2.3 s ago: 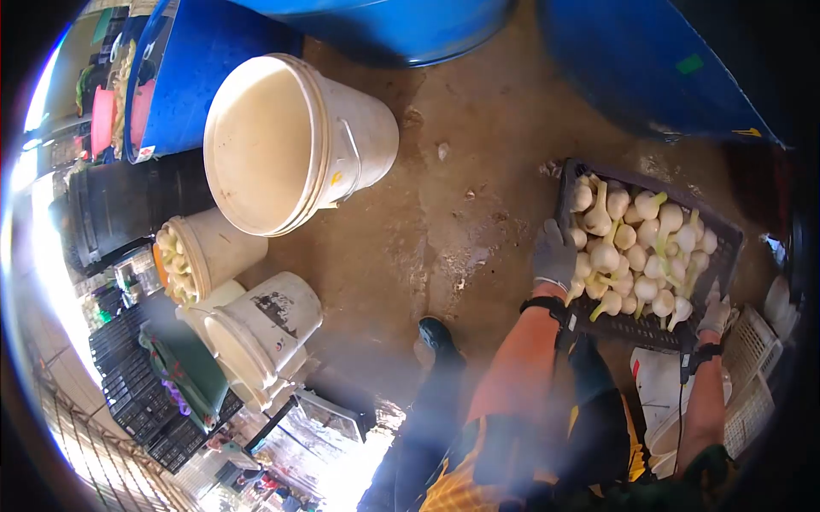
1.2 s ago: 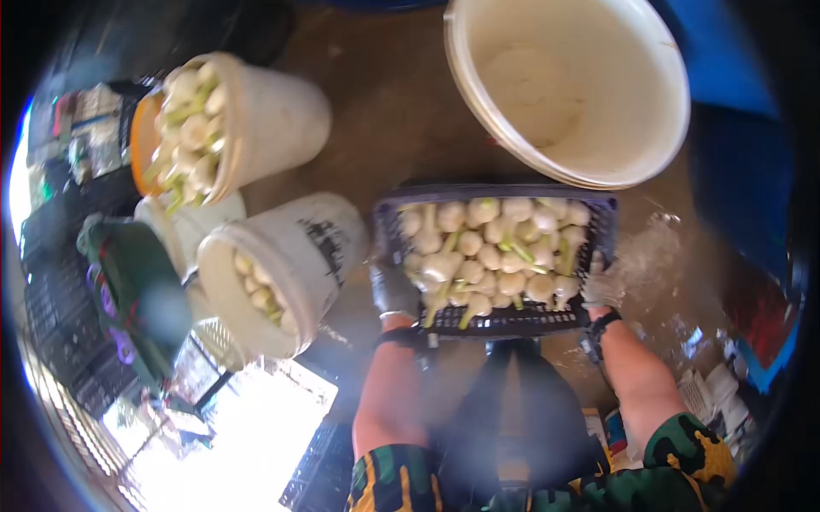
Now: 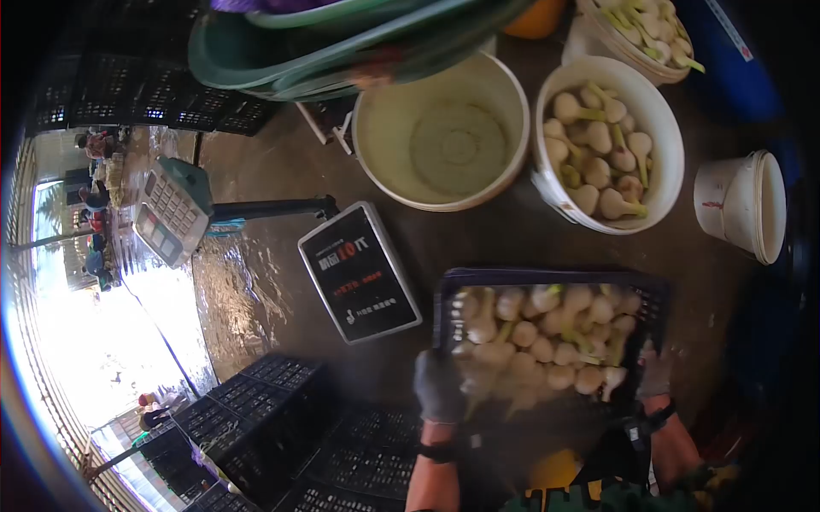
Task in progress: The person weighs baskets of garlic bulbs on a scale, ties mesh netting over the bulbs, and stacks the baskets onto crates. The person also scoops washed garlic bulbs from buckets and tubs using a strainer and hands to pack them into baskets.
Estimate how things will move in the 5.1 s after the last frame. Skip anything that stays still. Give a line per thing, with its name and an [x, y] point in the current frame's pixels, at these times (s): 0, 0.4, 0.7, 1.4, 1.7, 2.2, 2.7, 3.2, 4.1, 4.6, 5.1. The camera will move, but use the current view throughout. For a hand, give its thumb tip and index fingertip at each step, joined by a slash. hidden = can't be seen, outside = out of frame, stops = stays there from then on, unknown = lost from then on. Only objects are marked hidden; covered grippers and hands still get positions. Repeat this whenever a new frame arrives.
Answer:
black plastic crate of garlic: [548, 346] [330, 290] [334, 287] [319, 290] stops
purple mesh net liner: [553, 276] [340, 250] [337, 247] [337, 260] stops
handful of garlic bulbs: hidden hidden hidden hidden hidden [637, 134] [596, 134] [604, 115] [617, 111] [343, 207] [284, 291]
left hand: [447, 353]/[443, 354] [268, 312]/[268, 309] [270, 320]/[271, 320] [605, 146]/[596, 143] [605, 156]/[592, 152] [619, 108]/[628, 128] [592, 109]/[601, 123] [596, 106]/[597, 95] [609, 101]/[601, 89] [339, 220]/[323, 201] [344, 317]/[339, 311]
right hand: [650, 338]/[647, 336] [404, 286]/[417, 292] [376, 281]/[394, 275] [613, 190]/[615, 192] [618, 177]/[621, 181] [660, 133]/[647, 151] [631, 127]/[644, 151] [641, 118]/[623, 125] [640, 107]/[627, 109] [382, 191]/[392, 174] [277, 304]/[274, 268]

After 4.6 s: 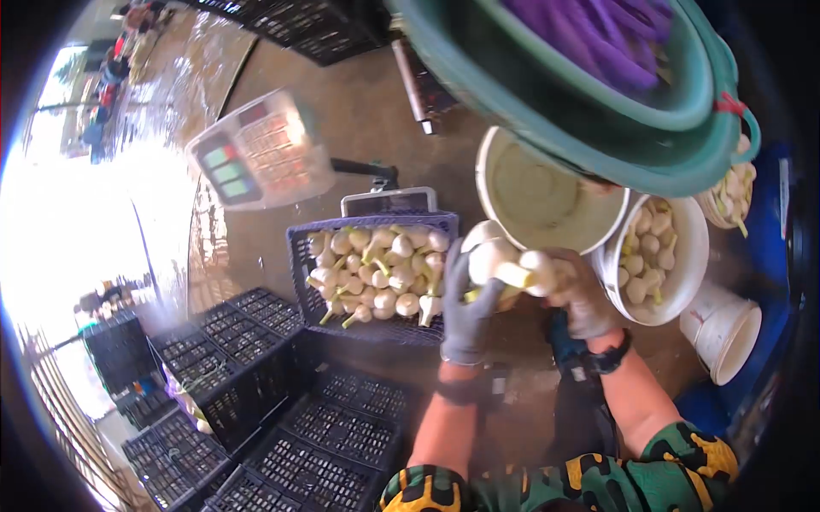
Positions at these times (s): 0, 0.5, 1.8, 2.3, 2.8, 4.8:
handful of garlic bulbs: [507, 266] [358, 277] hidden hidden hidden hidden
handful of garlic bulbs: hidden hidden [665, 246] [685, 265] [521, 272] hidden
left hand: [505, 280]/[487, 249] [404, 313]/[397, 304] [670, 239]/[653, 233] [683, 259]/[672, 251] [508, 299]/[489, 276] [641, 315]/[637, 315]
right hand: [558, 283]/[550, 252] [363, 299]/[371, 263] [682, 250]/[665, 250] [699, 259]/[682, 253] [544, 271]/[534, 251] outside

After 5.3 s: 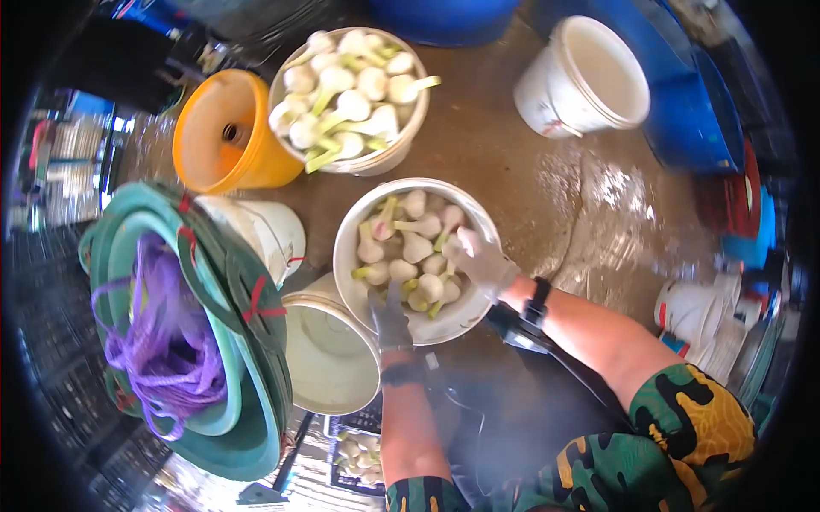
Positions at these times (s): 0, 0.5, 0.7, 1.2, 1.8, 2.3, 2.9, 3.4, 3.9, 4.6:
handful of garlic bulbs: hidden [427, 262] [425, 258] [361, 397] [366, 499] [355, 495] hidden hidden hidden hidden
white garlic bulb: hidden hidden hidden hidden hidden hidden hidden [389, 484] [427, 424] [735, 354]
left hand: [397, 287]/[381, 279] [401, 250]/[399, 259] [398, 253]/[396, 258] [348, 417]/[327, 397] [370, 511]/[366, 511] [396, 489]/[389, 492] [407, 481]/[401, 487] [395, 494]/[380, 490] [416, 489]/[418, 482] [526, 416]/[523, 401]
right hand: [448, 247]/[461, 234] [415, 249]/[418, 255] [419, 246]/[423, 249] [359, 387]/[365, 355] [352, 483]/[336, 466] [357, 498]/[337, 485] [369, 500]/[355, 484] [386, 492]/[390, 479] [418, 422]/[414, 418] [736, 354]/[729, 357]

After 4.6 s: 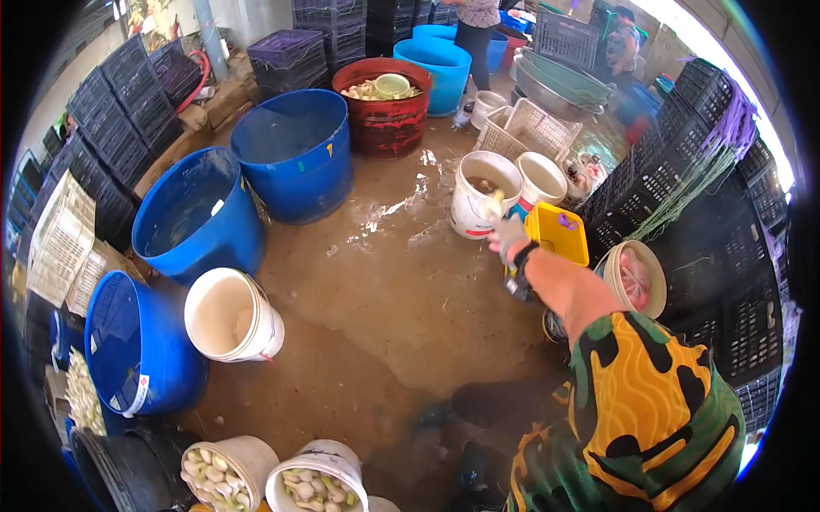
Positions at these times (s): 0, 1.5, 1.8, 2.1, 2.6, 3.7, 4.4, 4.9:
left hand: [419, 489]/[414, 482] outside outside outside outside outside [721, 466]/[721, 466] [721, 459]/[720, 457]
right hand: [489, 211]/[496, 214] outside outside outside outside outside unknown

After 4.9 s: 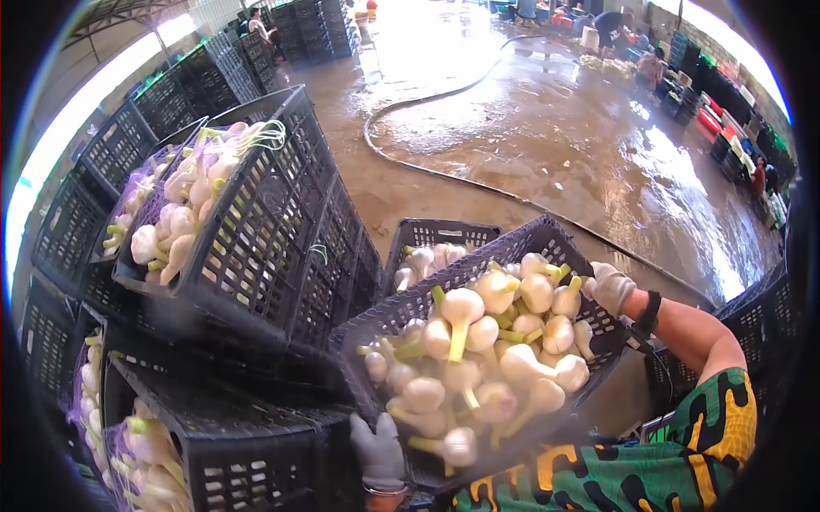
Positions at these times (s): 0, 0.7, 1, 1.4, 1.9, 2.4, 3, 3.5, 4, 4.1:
black plastic crate of garlic: [477, 352] [424, 270] [424, 277] [433, 274] [429, 276] [421, 266] [432, 269] stops
purple mesh net liner: [448, 279] [360, 228] [355, 234] [361, 234] [359, 235] [363, 236] [373, 230] [373, 230] [376, 222] [371, 226]
left hand: [384, 414]/[380, 409] [399, 358]/[394, 356] [401, 355]/[394, 352] [417, 356]/[413, 358] [404, 361]/[394, 371] [473, 263]/[458, 248] [440, 405]/[418, 420] [464, 395]/[461, 383] [491, 396]/[515, 395] [479, 307]/[493, 304]
right hand: [582, 281]/[581, 279] [457, 170]/[454, 169] [456, 174]/[451, 172] [456, 169]/[454, 166] [476, 154]/[469, 174] [492, 172]/[486, 176] [477, 156]/[479, 162] [479, 136]/[477, 135] [431, 151]/[415, 143] [417, 177]/[391, 164]

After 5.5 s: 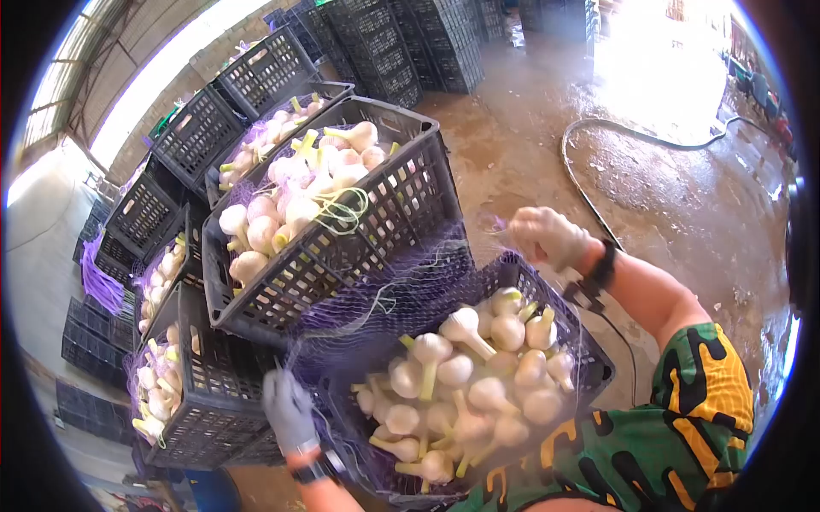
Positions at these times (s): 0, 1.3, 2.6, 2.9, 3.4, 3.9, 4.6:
purple mesh net liner: [384, 301] [396, 455] [417, 464] [447, 436] [473, 449] [410, 377] [410, 401]
light green drawstring: [384, 294] [639, 466] outside outside outside [541, 380] [487, 448]
left hand: [289, 377]/[295, 384] outside [368, 511]/[369, 495] [369, 502]/[388, 485] unknown
right hand: [521, 251]/[517, 250] [667, 317]/[671, 314] unknown

